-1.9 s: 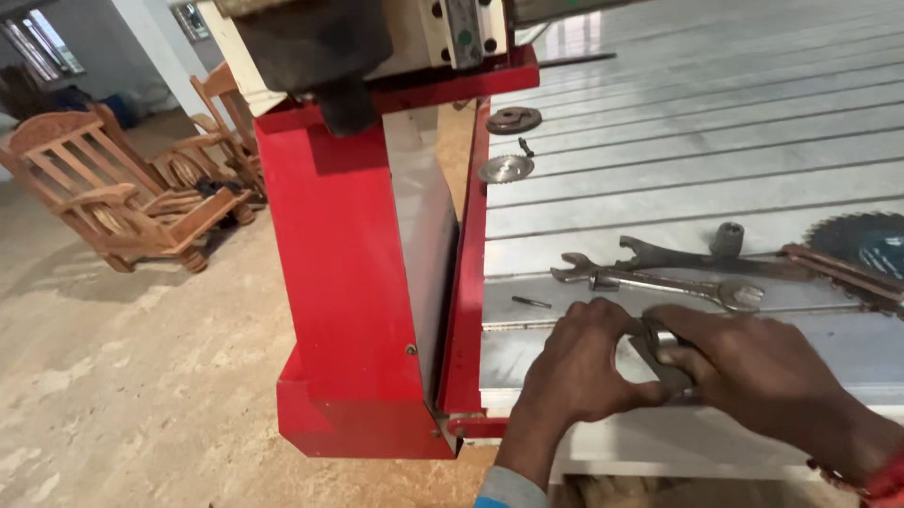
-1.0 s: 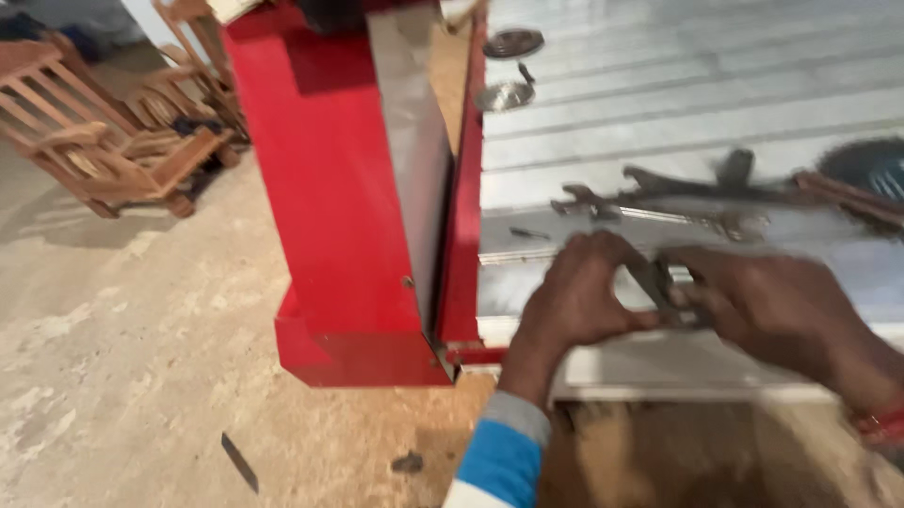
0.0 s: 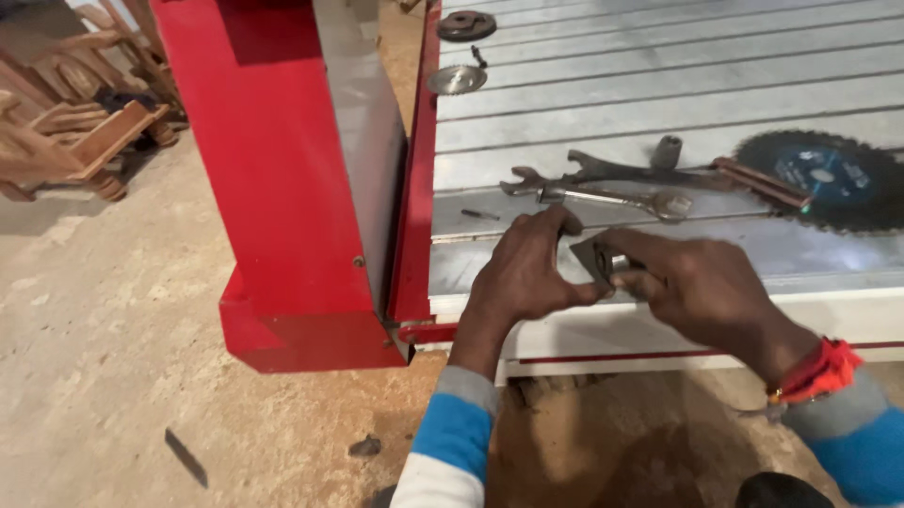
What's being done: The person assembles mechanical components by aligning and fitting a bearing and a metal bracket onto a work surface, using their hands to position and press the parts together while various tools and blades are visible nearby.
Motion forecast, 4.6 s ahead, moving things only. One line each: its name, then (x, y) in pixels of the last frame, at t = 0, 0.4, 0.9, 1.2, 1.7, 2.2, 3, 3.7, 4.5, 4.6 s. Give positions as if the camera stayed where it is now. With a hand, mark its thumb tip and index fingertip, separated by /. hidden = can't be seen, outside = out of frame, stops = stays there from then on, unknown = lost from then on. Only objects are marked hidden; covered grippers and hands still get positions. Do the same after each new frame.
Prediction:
round steel collet nut: (610, 260) (605, 255) (588, 238) (587, 236) (596, 245) (604, 259) (602, 255) (600, 260) (575, 238) (563, 229)
dark square plate: (595, 264) (593, 266) (596, 268) (597, 268) (591, 265) (588, 265) (590, 268) (584, 267) (579, 265) (576, 263)
left hand: (599, 296)/(569, 231) (607, 301)/(569, 220) (599, 299)/(557, 201) (599, 294)/(563, 194) (602, 297)/(563, 199) (599, 299)/(562, 198) (598, 302)/(561, 193) (596, 304)/(562, 197) (583, 294)/(547, 185) (579, 291)/(549, 195)
right hand: (616, 276)/(597, 230) (607, 276)/(592, 228) (604, 250)/(584, 216) (597, 255)/(586, 216) (599, 260)/(589, 222) (608, 270)/(591, 223) (609, 272)/(594, 234) (603, 277)/(582, 234) (590, 256)/(570, 221) (582, 241)/(561, 214)

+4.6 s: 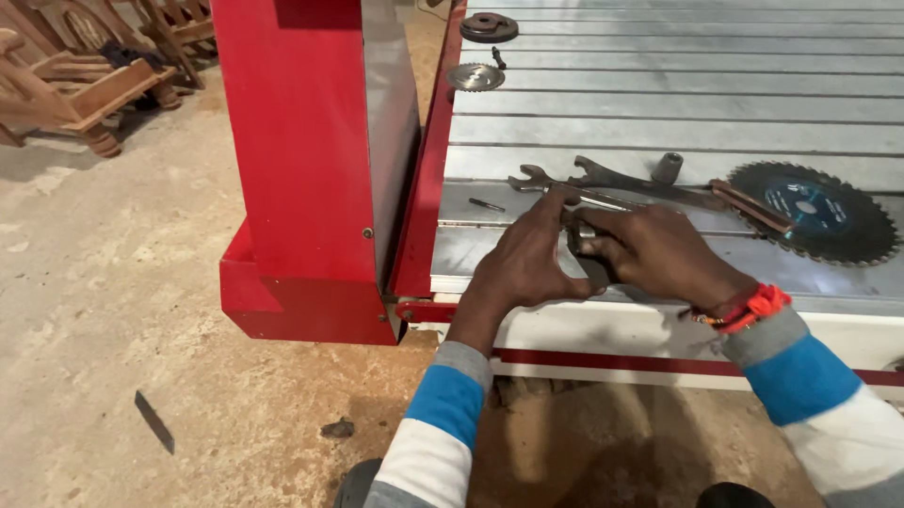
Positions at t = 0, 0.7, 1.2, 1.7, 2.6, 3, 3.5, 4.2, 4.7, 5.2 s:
round steel collet nut: (582, 231) (587, 232) (604, 254) (624, 267) (601, 239) (601, 241) (626, 271) (646, 203) (670, 194) (691, 185)
dark square plate: (592, 264) (597, 267) (594, 270) (603, 271) (601, 270) (602, 268) (602, 267) (616, 259) (624, 255) (626, 255)
left hand: (592, 290)/(574, 196) (594, 291)/(577, 201) (603, 298)/(581, 202) (609, 303)/(587, 191) (604, 296)/(578, 201) (608, 297)/(580, 194) (601, 295)/(582, 196) (607, 295)/(583, 223) (614, 292)/(590, 236) (615, 291)/(591, 237)
right hand: (599, 244)/(582, 217) (608, 245)/(588, 217) (610, 268)/(598, 233) (638, 278)/(614, 236) (609, 254)/(604, 220) (611, 254)/(601, 221) (623, 283)/(615, 243) (666, 193)/(644, 194) (709, 187)/(695, 186) (725, 175)/(689, 181)

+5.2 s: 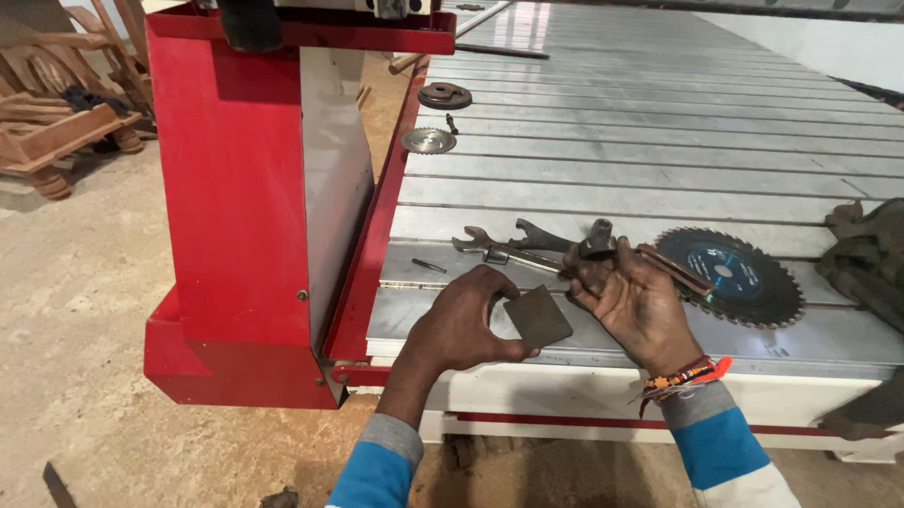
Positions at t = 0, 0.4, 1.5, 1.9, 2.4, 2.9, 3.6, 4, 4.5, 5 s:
round steel collet nut: (597, 250) (599, 251) (573, 260) (558, 271) (538, 309) (528, 315) (529, 316) (537, 327) (515, 308) (533, 337)
dark square plate: (538, 317) (532, 316) (529, 314) (527, 317) (520, 321) (516, 323) (518, 325) (518, 330) stops
left hand: (528, 355)/(508, 299) (525, 353)/(504, 296) (522, 353)/(502, 292) (521, 354)/(503, 293) (517, 354)/(504, 300) (515, 351)/(497, 298) (518, 356)/(501, 302) (514, 359)/(501, 303) (518, 363)/(500, 279) (518, 368)/(506, 266)
right hand: (625, 242)/(595, 246) (625, 239)/(580, 245) (599, 246)/(571, 249) (584, 265)/(568, 267) (534, 321)/(526, 286) (538, 332)/(504, 285) (543, 333)/(511, 287) (539, 349)/(518, 297) (526, 326)/(508, 292) (535, 349)/(521, 303)

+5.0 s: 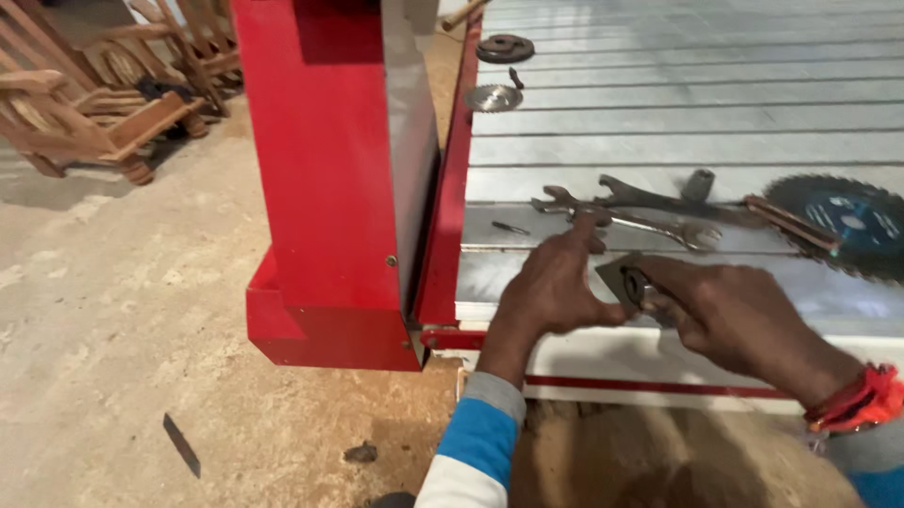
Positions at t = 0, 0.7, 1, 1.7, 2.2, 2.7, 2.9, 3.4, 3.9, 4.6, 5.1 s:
round steel collet nut: (638, 288) (638, 288) (632, 278) (641, 264) (663, 288) (659, 270) (650, 267) (657, 291) (635, 266) (668, 283) (648, 265)
dark square plate: (620, 285) (620, 288) (622, 286) (645, 287) (646, 283) (650, 283) (641, 280) (649, 279) (648, 289) stops
left hand: (628, 319)/(607, 214) (629, 322)/(603, 218) (635, 320)/(608, 222) (647, 313)/(625, 227) (656, 315)/(629, 222) (656, 311)/(637, 217) (654, 310)/(627, 219) (660, 313)/(639, 215) (655, 311)/(633, 226) (661, 322)/(639, 218) (665, 317)/(639, 219)
right hand: (643, 300)/(623, 252) (642, 295)/(621, 257) (635, 290)/(617, 252) (652, 274)/(636, 238) (672, 302)/(644, 260) (668, 284)/(641, 246) (656, 278)/(630, 237) (661, 299)/(634, 256) (647, 283)/(626, 248) (674, 308)/(642, 263) (657, 279)/(638, 237)

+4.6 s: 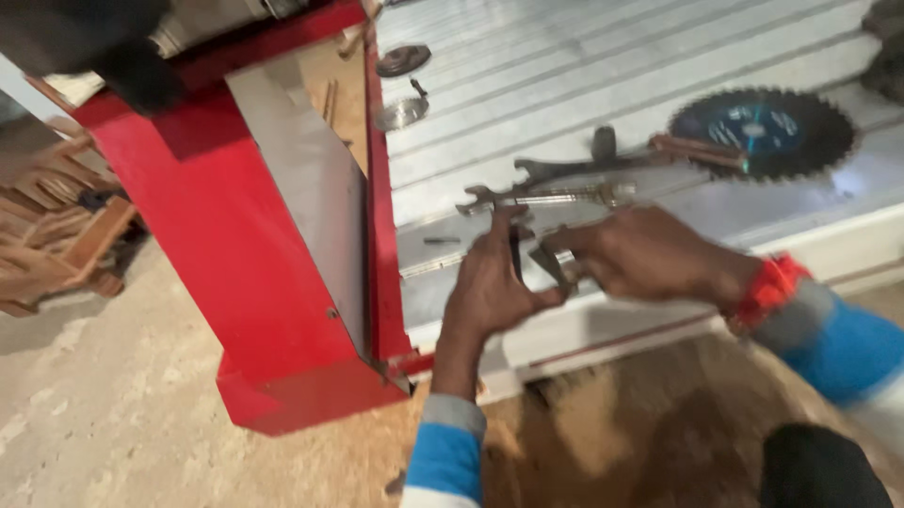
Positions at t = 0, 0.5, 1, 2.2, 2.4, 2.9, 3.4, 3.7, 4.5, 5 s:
round steel collet nut: (564, 255) (541, 244) (536, 242) (527, 248) (528, 242) (528, 247) (551, 263) (529, 247) (528, 256) (521, 256)
dark square plate: (551, 264) (552, 266) (548, 263) (539, 267) (542, 266) (539, 268) (537, 266) (541, 268) (528, 272) (518, 269)
left hand: (568, 294)/(521, 201) (567, 290)/(520, 202) (565, 287)/(512, 201) (546, 289)/(504, 208) (551, 290)/(506, 202) (549, 293)/(510, 217) (553, 291)/(508, 204) (547, 292)/(506, 206) (542, 296)/(498, 202) (528, 298)/(488, 207)
right hand: (574, 278)/(536, 243) (552, 255)/(524, 219) (549, 251)/(529, 224) (543, 259)/(511, 228) (549, 259)/(515, 234) (541, 258)/(520, 229) (548, 266)/(527, 240) (539, 251)/(514, 227) (531, 266)/(504, 234) (525, 263)/(497, 229)

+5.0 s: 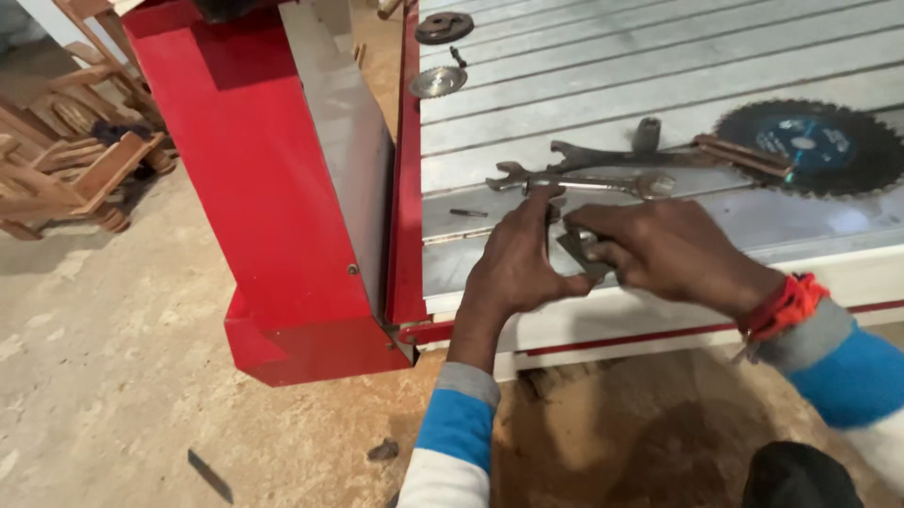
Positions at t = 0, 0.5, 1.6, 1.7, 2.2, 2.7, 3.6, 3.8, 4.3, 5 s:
round steel collet nut: (588, 243) (597, 192) (664, 157) (668, 155) (632, 174) (626, 180) (616, 190) (610, 197) (602, 206) (586, 251)
dark square plate: (581, 255) (593, 243) (597, 231) (597, 231) (595, 232) (593, 236) (586, 245) (586, 247) (583, 246) (577, 258)
left hand: (587, 286)/(557, 190) (587, 280)/(562, 212) (600, 264)/(568, 219) (597, 264)/(569, 218) (597, 264)/(567, 221) (595, 266)/(563, 219) (589, 279)/(570, 226) (589, 282)/(570, 225) (584, 282)/(564, 220) (586, 284)/(552, 206)
right hand: (590, 250)/(566, 213) (625, 181)/(595, 176) (695, 162)/(666, 166) (692, 161)/(660, 167) (666, 156)/(638, 169) (659, 166)/(637, 181) (646, 175)/(626, 185) (640, 179)/(633, 188) (628, 187)/(625, 200) (594, 262)/(565, 227)

